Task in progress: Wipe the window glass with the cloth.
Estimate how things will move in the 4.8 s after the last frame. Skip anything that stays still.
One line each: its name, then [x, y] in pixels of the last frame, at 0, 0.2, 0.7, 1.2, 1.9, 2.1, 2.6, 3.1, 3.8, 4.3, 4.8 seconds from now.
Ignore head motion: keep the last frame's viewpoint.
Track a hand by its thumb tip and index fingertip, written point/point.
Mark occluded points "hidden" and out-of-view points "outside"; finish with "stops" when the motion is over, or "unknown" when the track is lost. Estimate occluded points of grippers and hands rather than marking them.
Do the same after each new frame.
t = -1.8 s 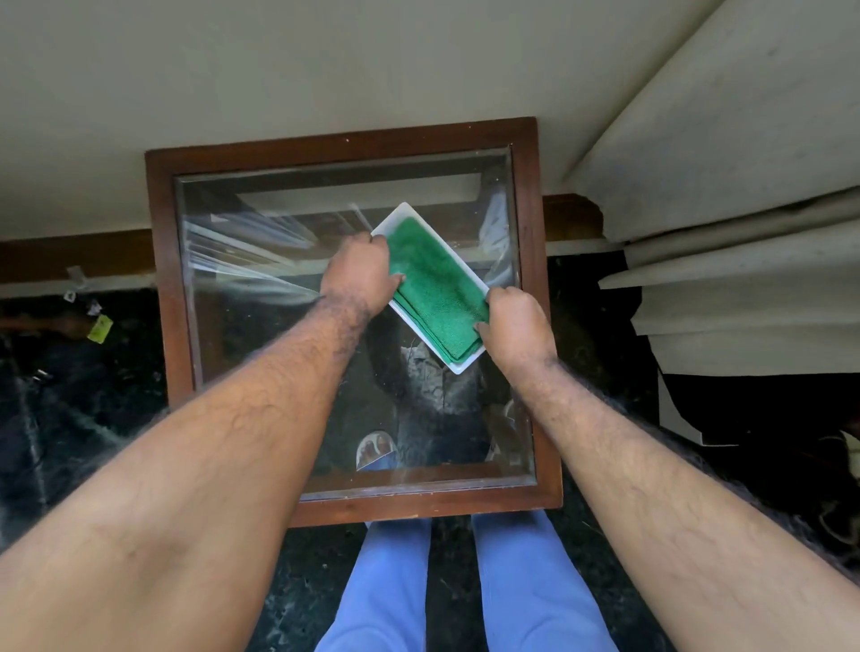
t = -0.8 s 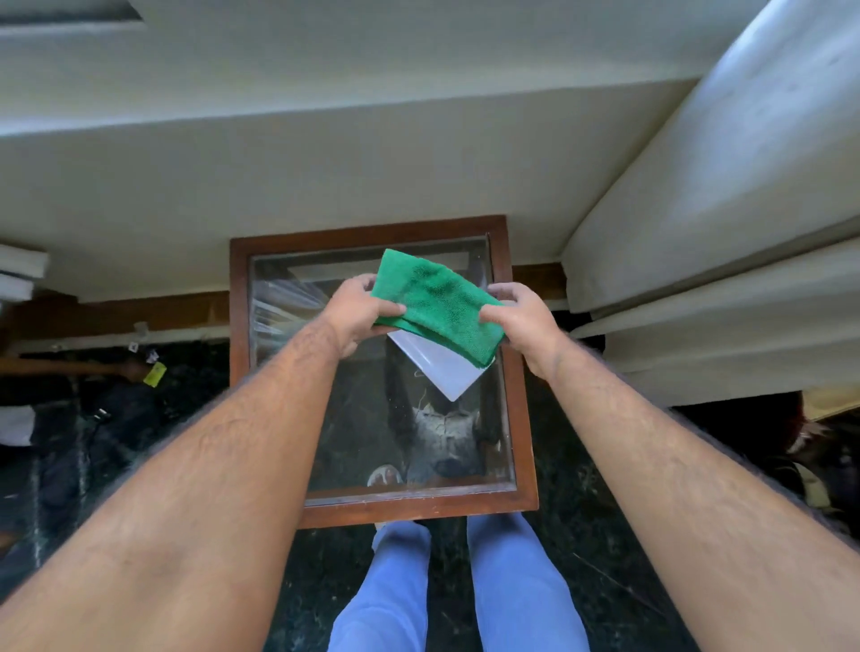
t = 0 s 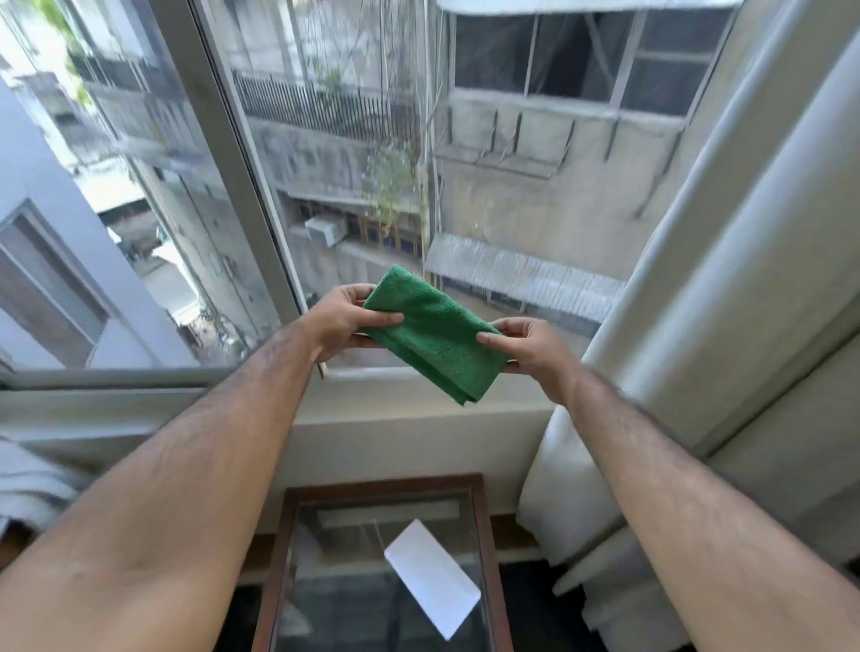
folded green cloth: [434, 333] [433, 256] outside outside outside outside outside outside outside outside outside
left hand: [399, 327]/[402, 305] [393, 238]/[393, 216] outside outside outside outside outside [474, 23]/outside outside outside outside
right hand: [479, 343]/[477, 339] [484, 262]/[485, 261] [444, 29]/[454, 40] outside outside outside outside outside outside outside outside

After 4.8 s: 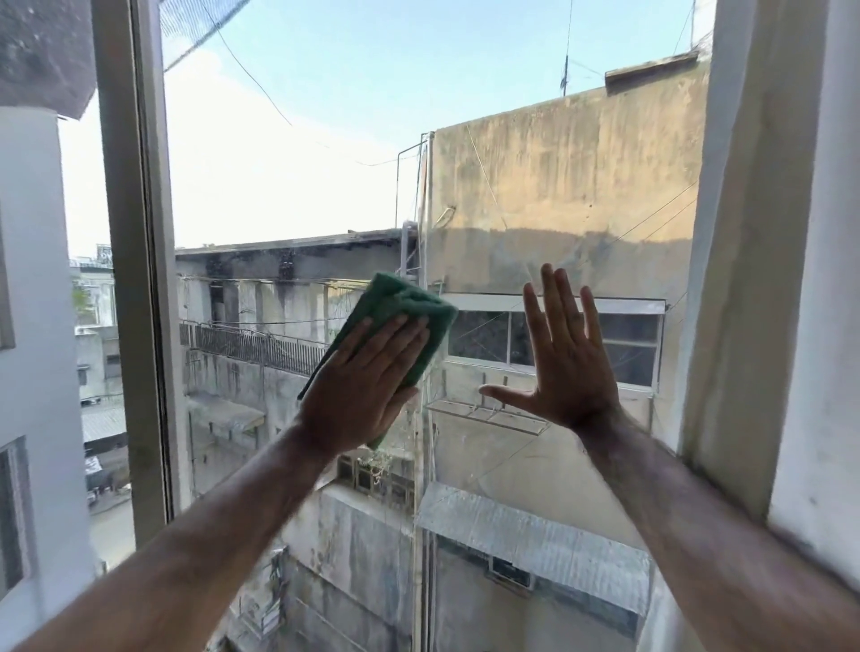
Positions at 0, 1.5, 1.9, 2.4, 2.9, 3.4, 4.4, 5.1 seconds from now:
folded green cloth: [380, 358] [460, 325] [442, 377] [449, 353] [321, 255] [241, 330] [283, 281] [289, 289]
left hand: [416, 378]/[416, 324] [499, 355]/[500, 296] [466, 420]/[485, 366] [479, 397]/[494, 344] [375, 260]/[343, 211] [285, 326]/[250, 280] [283, 263]/[285, 223] [266, 254]/[244, 220]
right hand: [478, 379]/[537, 283] [524, 388]/[590, 290] [524, 390]/[590, 290] [525, 394]/[589, 288] [520, 386]/[584, 290] [484, 352]/[554, 260] [486, 352]/[553, 262] [485, 334]/[556, 258]

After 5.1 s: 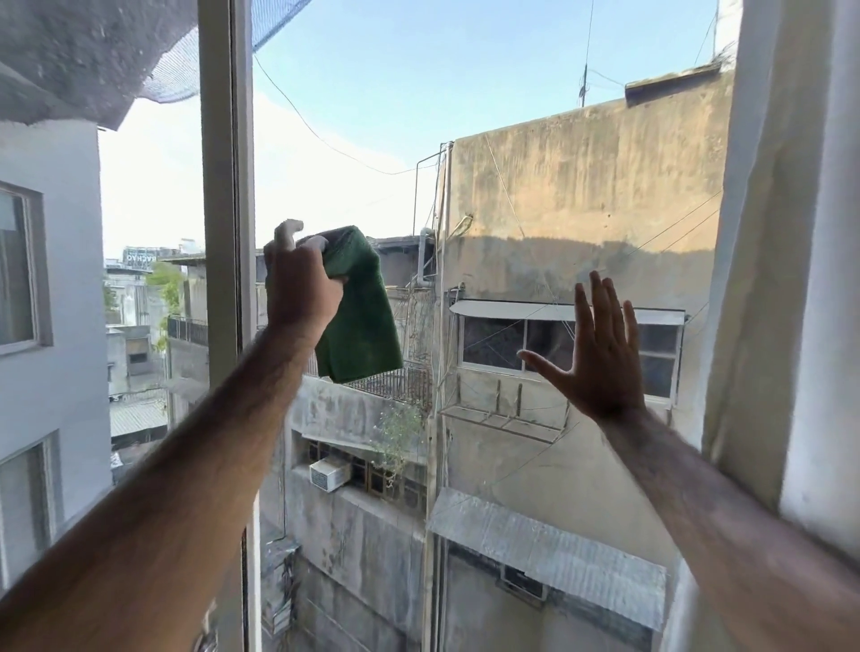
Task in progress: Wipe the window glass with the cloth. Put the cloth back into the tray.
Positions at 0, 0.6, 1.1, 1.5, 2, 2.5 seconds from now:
folded green cloth: [353, 307] [387, 322] [360, 599] outside outside outside
left hand: [336, 277]/[318, 248] [365, 296]/[334, 264] [306, 578]/[308, 567] outside outside outside
right hand: [524, 349]/[589, 283] [399, 385]/[417, 357] [412, 599]/[411, 591] outside outside outside

